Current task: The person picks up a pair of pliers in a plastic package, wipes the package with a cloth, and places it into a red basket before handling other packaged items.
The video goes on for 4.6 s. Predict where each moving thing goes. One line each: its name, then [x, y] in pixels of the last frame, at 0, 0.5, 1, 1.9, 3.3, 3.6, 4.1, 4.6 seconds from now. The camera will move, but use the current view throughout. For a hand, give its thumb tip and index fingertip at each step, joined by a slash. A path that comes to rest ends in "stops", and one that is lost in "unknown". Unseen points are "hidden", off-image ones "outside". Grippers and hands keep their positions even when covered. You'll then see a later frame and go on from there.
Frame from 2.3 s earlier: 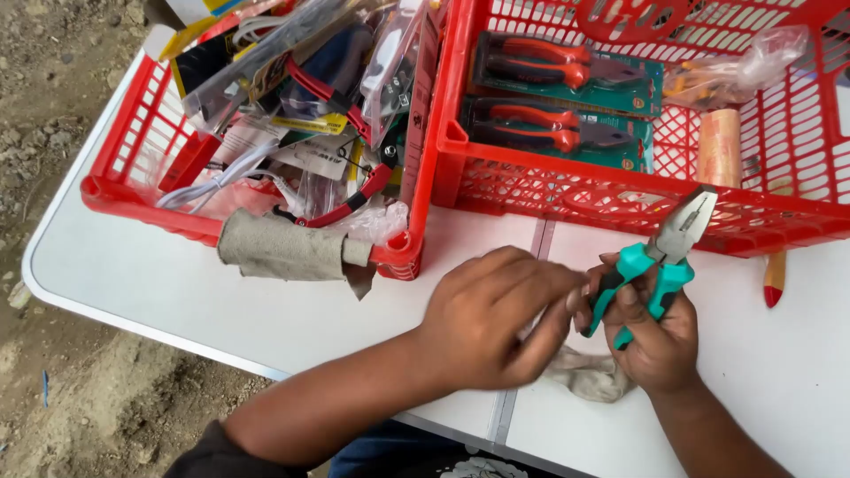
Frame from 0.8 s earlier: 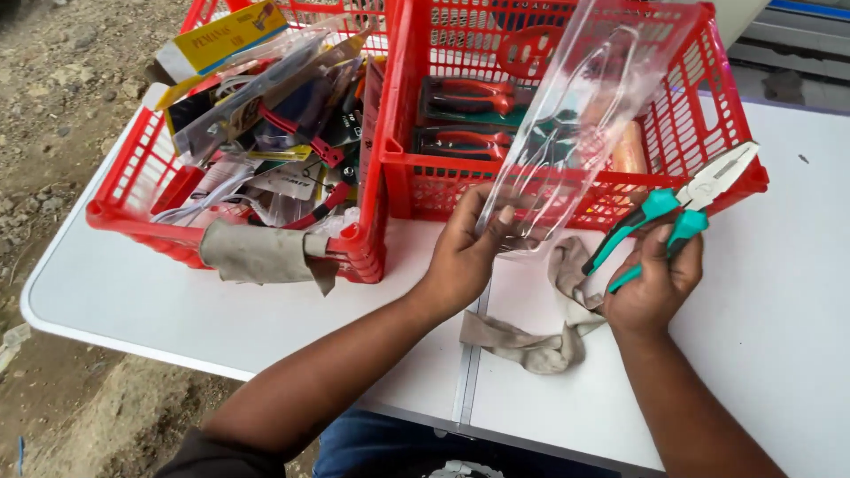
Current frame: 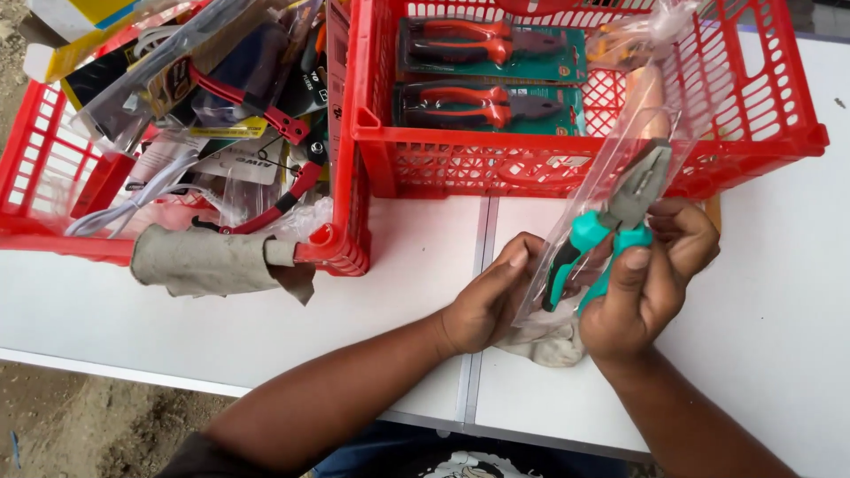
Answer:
teal-handled pliers: [611, 226] [560, 266] [551, 252] [519, 225] [543, 245] [547, 247] [535, 238] [546, 266]
clear plastic blister pack: [604, 206] [575, 210] [573, 216] [526, 216] [555, 234] [557, 238] [557, 212] [555, 245]
off-white wiping cloth: [551, 345] [551, 345] [551, 345] [551, 345] [662, 279] [592, 257] [547, 277] [594, 233]
left hand: [524, 253]/[546, 269] [483, 244]/[573, 255] [496, 245]/[569, 267] [480, 232]/[560, 265] [511, 237]/[564, 256] [514, 239]/[568, 258] [508, 232]/[565, 249] [529, 252]/[542, 302]
right hand: [642, 254]/[604, 237] [583, 303]/[570, 273] [564, 282]/[578, 239] [598, 310]/[628, 284] [689, 275]/[725, 271] [593, 297]/[618, 236] [535, 285]/[519, 279] [573, 269]/[594, 228]

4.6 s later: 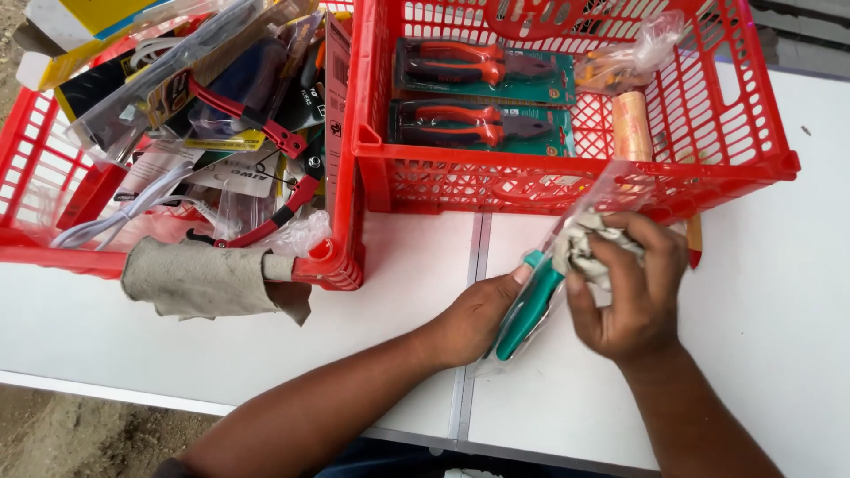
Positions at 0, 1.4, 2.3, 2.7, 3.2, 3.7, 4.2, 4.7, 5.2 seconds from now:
teal-handled pliers: [542, 279] [540, 272] [541, 273] [541, 276] [536, 273] [543, 280] [533, 252] [535, 256] [523, 259]
clear plastic blister pack: [551, 259] [551, 253] [550, 260] [552, 262] [549, 253] [556, 264] [548, 237] [549, 241] [541, 233]
off-white wiping cloth: [590, 247] [576, 269] [618, 234] [594, 250] [574, 270] [604, 254] [499, 362] [526, 335] [555, 283]
left hand: [526, 266]/[538, 315] [515, 260]/[522, 318] [517, 259]/[533, 317] [520, 262]/[540, 314] [514, 256]/[530, 309] [522, 262]/[541, 315] [514, 242]/[532, 292] [508, 251]/[534, 292] [502, 246]/[545, 272]
right hand: [570, 282]/[589, 243] [556, 263]/[571, 243] [614, 218]/[628, 208] [588, 242]/[604, 224] [551, 264]/[571, 247] [586, 240]/[604, 222] [490, 382]/[481, 357] [507, 351]/[505, 319] [528, 297]/[542, 261]

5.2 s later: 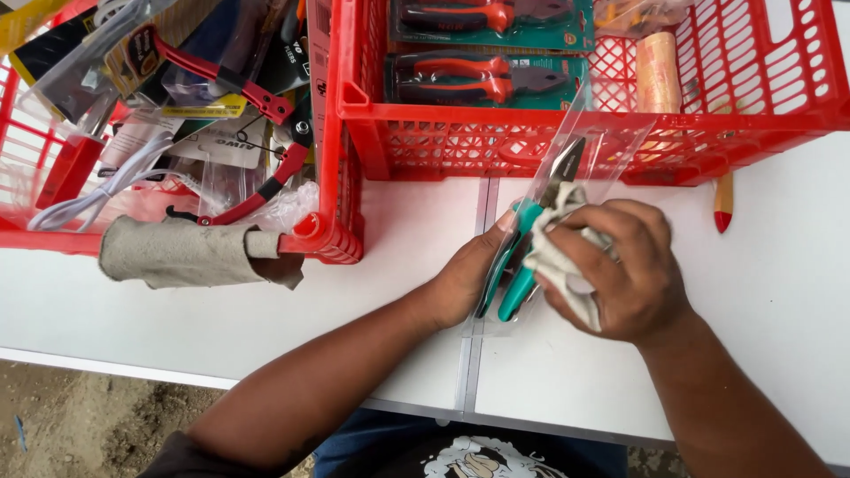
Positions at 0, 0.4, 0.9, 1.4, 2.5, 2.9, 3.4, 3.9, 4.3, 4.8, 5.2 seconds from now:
teal-handled pliers: [531, 228] [541, 213] [527, 206] [530, 205] [550, 225] [531, 243] [544, 244] [547, 224] [534, 250] [547, 242] [551, 238]
clear plastic blister pack: [551, 199] [555, 197] [538, 192] [541, 188] [563, 207] [551, 223] [558, 232] [557, 214] [537, 255] [554, 233] [562, 229]
off-white wiping cloth: [564, 255] [521, 273] [516, 268] [519, 279] [516, 275] [570, 225] [662, 198] [479, 219] stops
packaged taper file with black-yellow handle: hidden hidden hidden hidden hidden hidden hidden hidden hidden [235, 17] [196, 35]
left hand: [508, 215]/[555, 242] [502, 206]/[546, 252] [498, 221]/[537, 250] [502, 220]/[540, 245] [511, 221]/[519, 274] [512, 219]/[544, 265] [510, 222]/[563, 265] [516, 211]/[565, 224] [512, 215]/[559, 243] [521, 217]/[560, 261] [528, 217]/[564, 263]
right hand: [535, 269]/[551, 231] [519, 315]/[499, 302] [510, 297]/[492, 291] [527, 281]/[499, 277] [502, 340]/[486, 317] [546, 274]/[534, 264] [664, 209]/[663, 172] unknown

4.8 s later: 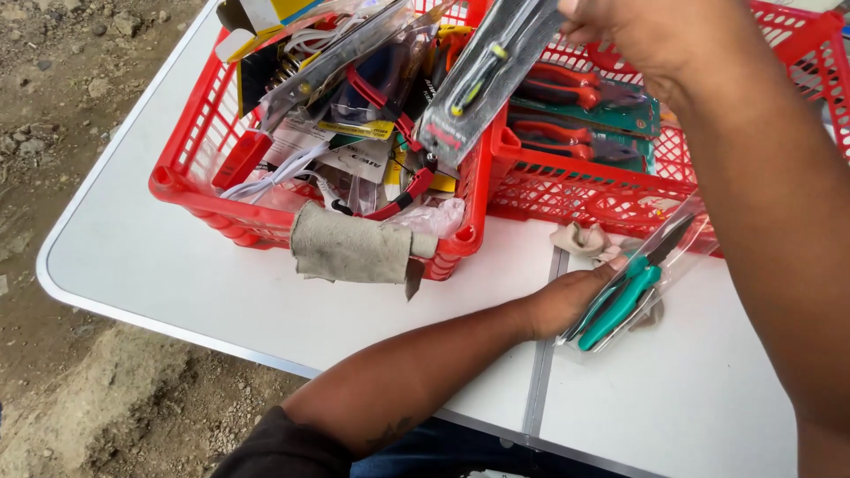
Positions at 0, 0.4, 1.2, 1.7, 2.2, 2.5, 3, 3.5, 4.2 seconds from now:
teal-handled pliers: [634, 281] [637, 279] [615, 316] [621, 313] [628, 307] [632, 301] [631, 305] [627, 314] [630, 315]
clear plastic blister pack: [641, 275] [647, 272] [612, 322] [616, 321] [629, 310] [636, 304] [634, 309] [624, 320] [633, 318]
packaged taper file with black-yellow handle: [489, 69] [495, 79] [425, 175] stops
white pruning shears card: hidden hidden hidden hidden [383, 92] [435, 92] [448, 96] [402, 118] hidden
left hand: [621, 256]/[636, 302] [625, 257]/[640, 304] [625, 264]/[643, 305] [627, 269]/[642, 311] [629, 272]/[646, 302] [626, 272]/[643, 299] [628, 275]/[644, 300] [629, 273]/[645, 301] [630, 285]/[648, 304]
right hand: [565, 11]/[564, 6] [585, 7]/[579, 31] [439, 128]/[427, 108] [410, 55]/[416, 47] [399, 68]/[420, 81] [454, 93]/[461, 99] [467, 111]/[477, 112] [397, 194]/[369, 178] [443, 73]/[448, 65]

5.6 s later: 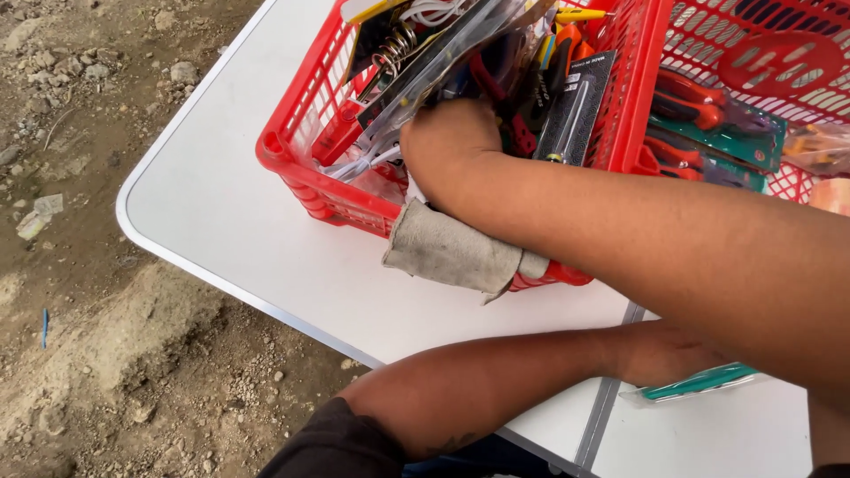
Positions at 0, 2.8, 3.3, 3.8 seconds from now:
teal-handled pliers: [701, 381] [700, 302] [714, 313] [667, 362]
clear plastic blister pack: [699, 386] [723, 283] [742, 305] [658, 370]
left hand: [736, 336]/[745, 340] [674, 293]/[684, 330] [696, 288]/[719, 322] [696, 297]/[733, 330]

